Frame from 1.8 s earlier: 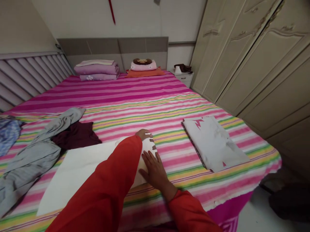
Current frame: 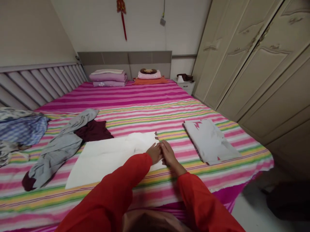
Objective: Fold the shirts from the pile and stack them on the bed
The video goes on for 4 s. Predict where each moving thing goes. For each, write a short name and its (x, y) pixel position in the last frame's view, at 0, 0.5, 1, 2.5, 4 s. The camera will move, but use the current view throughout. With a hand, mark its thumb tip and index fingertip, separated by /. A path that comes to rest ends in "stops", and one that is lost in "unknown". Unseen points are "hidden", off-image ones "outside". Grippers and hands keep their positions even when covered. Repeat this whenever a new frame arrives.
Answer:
white shirt: (116, 157) (116, 158) (119, 159) (120, 155) (142, 149)
left hand: (163, 155)/(165, 147) (165, 174)/(167, 163) (168, 180)/(171, 169) (95, 144)/(90, 146) (151, 159)/(151, 148)
right hand: (162, 143)/(159, 140) (150, 142)/(151, 137) (151, 137)/(152, 132) (156, 145)/(156, 139) unknown

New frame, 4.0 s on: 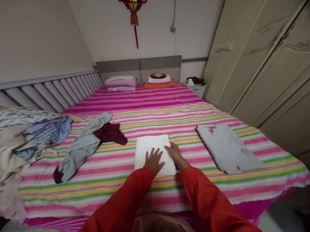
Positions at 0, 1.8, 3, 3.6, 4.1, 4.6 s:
white shirt: (154, 152) (154, 159) (153, 157) (154, 160) (153, 158) (153, 152)

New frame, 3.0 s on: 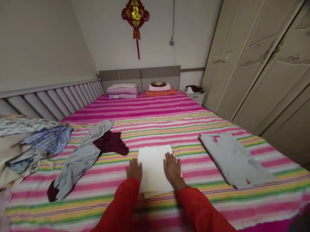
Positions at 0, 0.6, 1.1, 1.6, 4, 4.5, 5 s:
left hand: (140, 163)/(138, 158) (149, 154)/(149, 148) (141, 155)/(139, 149) (148, 166)/(147, 157) (138, 171)/(139, 173) (143, 177)/(140, 174) (155, 171)/(154, 160)
right hand: (164, 159)/(164, 154) (154, 152)/(154, 147) (166, 150)/(169, 145) (162, 163)/(163, 155) (169, 159)/(169, 159) (172, 159)/(171, 158) (174, 159)/(177, 157)

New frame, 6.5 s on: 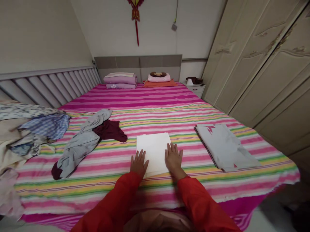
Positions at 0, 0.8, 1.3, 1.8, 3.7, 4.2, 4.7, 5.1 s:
white shirt: (155, 153) (156, 152) (155, 154) (155, 153) (227, 140) (223, 141) (220, 143) (220, 143)
left hand: (146, 160)/(145, 152) (151, 136)/(145, 132) (145, 154)/(139, 147) (129, 153)/(127, 149) (130, 153)/(127, 150) (129, 155)/(127, 150) (129, 156)/(128, 151) (130, 157)/(131, 152)
right hand: (167, 150)/(168, 143) (167, 150)/(168, 144) (167, 150)/(169, 144) (164, 149)/(166, 148) (236, 136)/(239, 136) (232, 130)/(235, 128) (184, 145)/(183, 143) (163, 158)/(164, 152)

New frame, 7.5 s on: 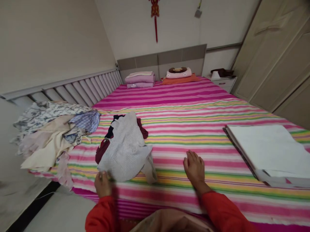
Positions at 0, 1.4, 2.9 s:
gray ribbed shirt: hidden (129, 159) (137, 159)

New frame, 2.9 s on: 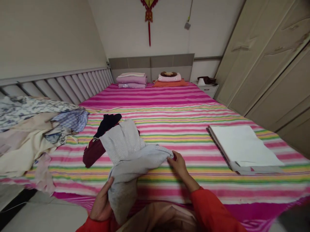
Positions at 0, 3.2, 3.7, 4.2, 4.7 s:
gray ribbed shirt: (128, 158) hidden (160, 147) (159, 151) (160, 150)

